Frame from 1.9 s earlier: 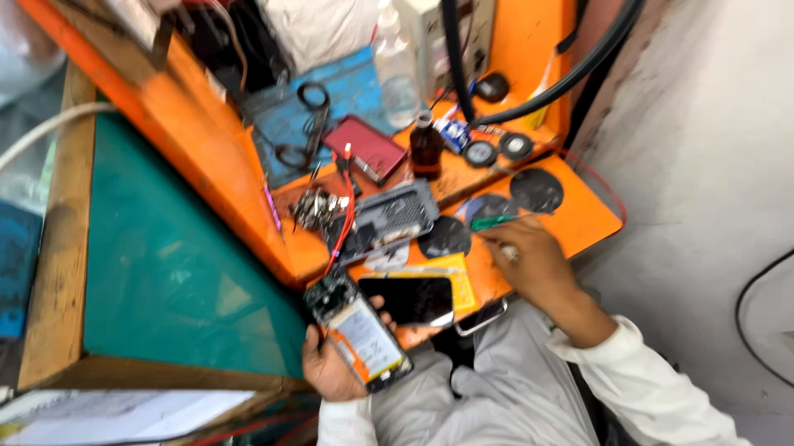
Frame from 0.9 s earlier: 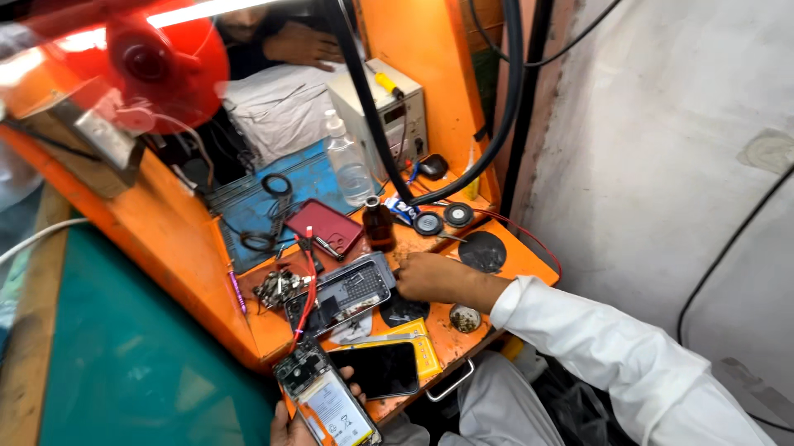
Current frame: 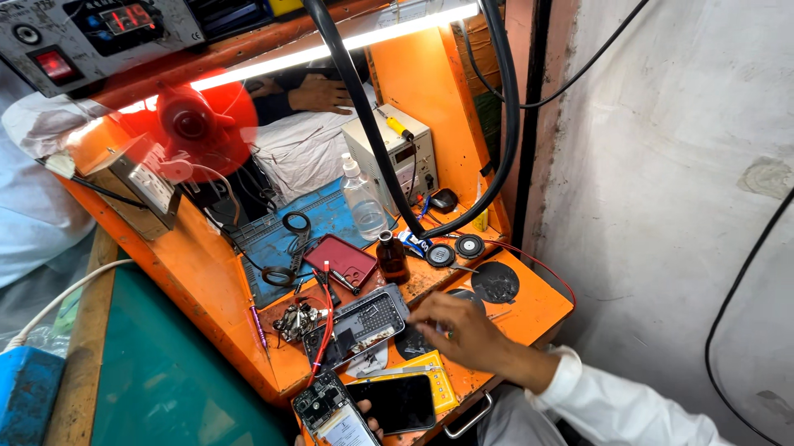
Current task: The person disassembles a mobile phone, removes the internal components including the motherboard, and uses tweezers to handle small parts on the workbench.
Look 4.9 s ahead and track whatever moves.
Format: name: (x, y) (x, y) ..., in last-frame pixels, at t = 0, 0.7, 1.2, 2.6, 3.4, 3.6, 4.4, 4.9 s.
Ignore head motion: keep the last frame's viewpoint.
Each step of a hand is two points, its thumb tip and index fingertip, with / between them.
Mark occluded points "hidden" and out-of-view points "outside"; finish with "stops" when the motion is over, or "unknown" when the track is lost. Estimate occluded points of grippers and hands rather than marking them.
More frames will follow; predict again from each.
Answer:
opened phone chassis with battery: (340, 422) (337, 430) outside outside outside outside outside outside
phone motherboard: (321, 399) (319, 407) (352, 411) outside outside outside outside outside
left hand: (303, 406)/(344, 387) (303, 411)/(345, 385) (322, 442)/(378, 406) outside outside outside outside outside/(431, 442)
right hand: (418, 332)/(408, 320) (452, 414)/(454, 405) (455, 435)/(464, 398) (431, 436)/(428, 416) (443, 443)/(429, 432) (442, 444)/(427, 429) (448, 443)/(435, 434) (447, 435)/(434, 428)

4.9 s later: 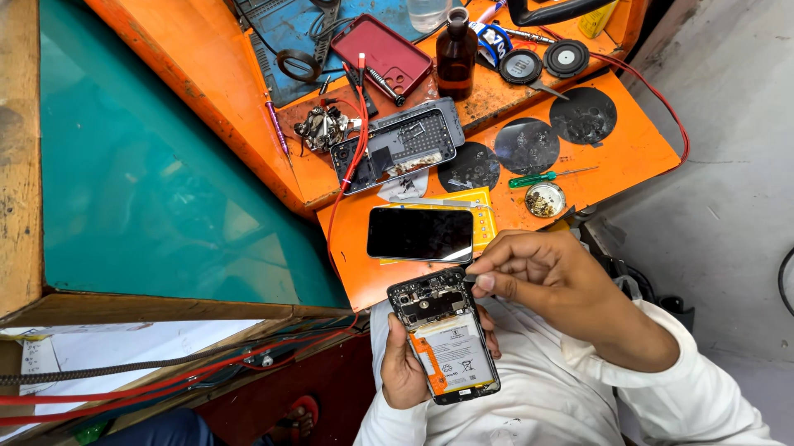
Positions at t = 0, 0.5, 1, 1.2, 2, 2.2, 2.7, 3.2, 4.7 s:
phone motherboard: (431, 299) (443, 291) (442, 290) (439, 288) (443, 289) stops
left hand: (384, 316)/(462, 286) (398, 309)/(473, 292) (396, 306)/(478, 294) (393, 305)/(471, 291) (402, 314)/(450, 297) (401, 315)/(450, 298) (406, 314)/(458, 302) (402, 316)/(450, 301) (393, 310)/(472, 292)
right hand: (488, 285)/(474, 275) (496, 280)/(484, 256) (510, 290)/(496, 278) (515, 307)/(503, 291) (470, 327)/(470, 305) (469, 326)/(471, 303) (470, 322)/(476, 302) (463, 326)/(461, 306) (548, 279)/(512, 266)

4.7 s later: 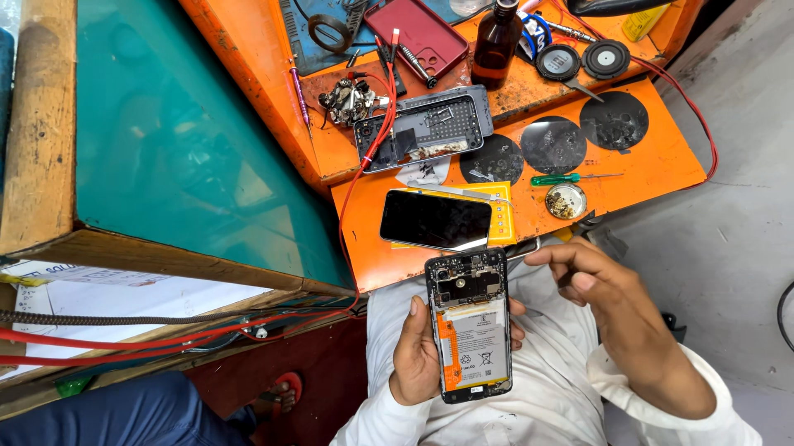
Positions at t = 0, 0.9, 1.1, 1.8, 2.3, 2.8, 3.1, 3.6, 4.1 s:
opened phone chassis with battery: (469, 326) (482, 339) (484, 340) (498, 353) (500, 353) (485, 339) (480, 336) (478, 334) (470, 332)
phone motherboard: (466, 280) (481, 296) (484, 298) (509, 323) (512, 324) (490, 301) (482, 299) (475, 298) (472, 288)
left hand: (411, 295)/(494, 285) (428, 304)/(506, 310) (432, 306)/(507, 312) (457, 319)/(526, 328) (461, 318)/(529, 331) (444, 308)/(511, 316) (438, 306)/(505, 321) (434, 305)/(498, 316) (434, 292)/(495, 308)
right hand: (575, 279)/(537, 263) (498, 279)/(490, 263) (500, 282)/(491, 269) (512, 292)/(491, 290) (520, 295)/(499, 294) (525, 287)/(505, 264) (516, 312)/(494, 288) (509, 309)/(491, 285) (524, 280)/(513, 258)

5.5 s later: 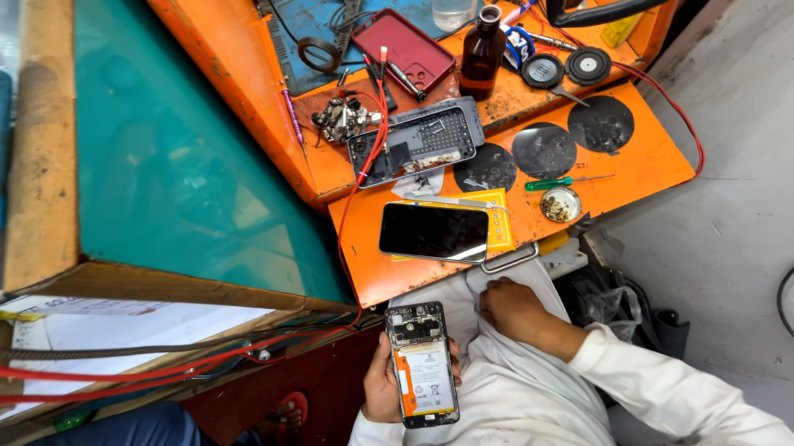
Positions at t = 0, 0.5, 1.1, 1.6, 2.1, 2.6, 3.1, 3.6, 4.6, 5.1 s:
opened phone chassis with battery: (422, 364) (438, 337) (455, 337) (469, 361) (473, 358) (469, 353) (466, 351) (461, 343) stops
phone motherboard: (416, 326) (426, 291) (446, 292) (464, 320) (467, 317) (461, 309) (465, 308) (451, 303) (443, 306) (440, 319)
left hand: (380, 332)/(439, 331) (389, 303)/(450, 289) (407, 303)/(477, 295) (420, 330)/(495, 330) (425, 329)/(498, 337) (423, 317)/(495, 328) (415, 318)/(491, 312) (405, 319)/(484, 305) (405, 331)/(454, 303) (412, 361)/(450, 323)
right hand: (485, 317)/(485, 309) (450, 125)/(459, 118) (507, 271)/(484, 254) (489, 310)/(478, 298) (493, 325)/(480, 306) (486, 305)/(471, 292) (520, 315)/(514, 299) (524, 313)/(512, 297) (502, 323)/(508, 310) (494, 324)/(491, 308)

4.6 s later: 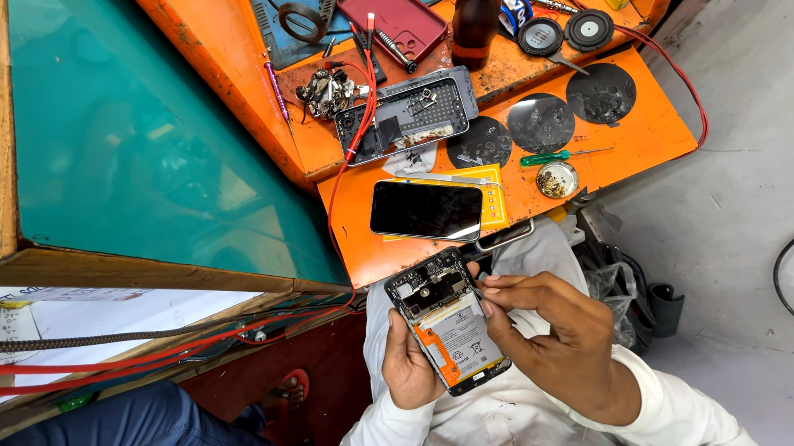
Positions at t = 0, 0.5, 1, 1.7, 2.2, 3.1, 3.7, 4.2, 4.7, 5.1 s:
opened phone chassis with battery: (448, 322) (450, 323) (445, 335) (452, 321) (448, 317) (453, 322) (449, 323) (373, 251) (372, 253) (366, 256)
phone motherboard: (431, 287) (428, 301) (421, 310) (454, 301) (464, 324) (470, 330) (472, 330) (495, 312) (522, 288) (532, 282)
left hand: (392, 314)/(442, 284) (401, 343)/(439, 305) (382, 326)/(430, 289) (403, 302)/(469, 287) (394, 306)/(436, 286) (402, 315)/(450, 299) (396, 308)/(446, 283) (320, 228)/(384, 205) (319, 232)/(381, 207) (312, 238)/(374, 209)
right hand: (488, 305)/(493, 291) (481, 305)/(478, 289) (481, 334)/(483, 316) (482, 307)/(478, 276) (498, 336)/(491, 339) (505, 340)/(499, 340) (508, 341)/(502, 339) (527, 331)/(530, 325) (547, 318)/(551, 308) (554, 312)/(560, 302)

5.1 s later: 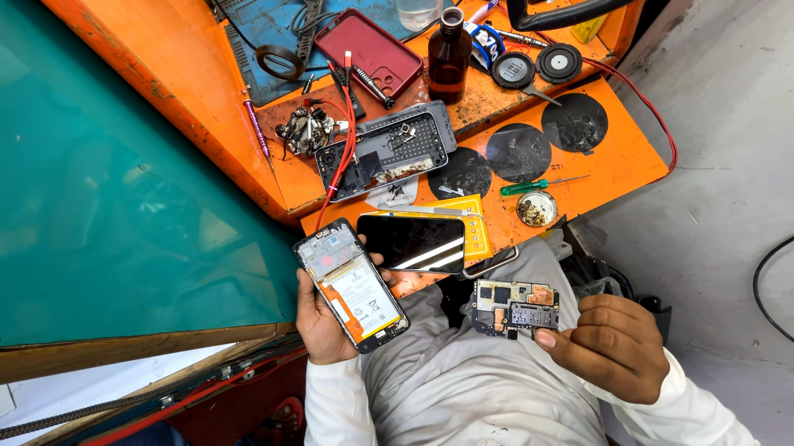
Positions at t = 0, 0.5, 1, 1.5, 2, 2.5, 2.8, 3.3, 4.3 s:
phone motherboard: (516, 310) (516, 309) (526, 314) (526, 320) (533, 337) (538, 341) (535, 342) (527, 334) (437, 262)
left hand: (295, 270)/(357, 238) (299, 267)/(361, 237) (301, 267)/(362, 235) (302, 267)/(363, 236) (301, 267)/(360, 237) (300, 268)/(360, 238) (299, 269)/(359, 238) (295, 273)/(357, 241) (441, 340)/(443, 316)
right hand: (540, 339)/(544, 331) (541, 338)/(545, 334) (557, 343)/(557, 336) (555, 346)/(558, 341) (564, 362)/(568, 357) (563, 367)/(573, 366) (559, 367)/(571, 366) (559, 363)/(560, 358) (483, 250)/(472, 240)

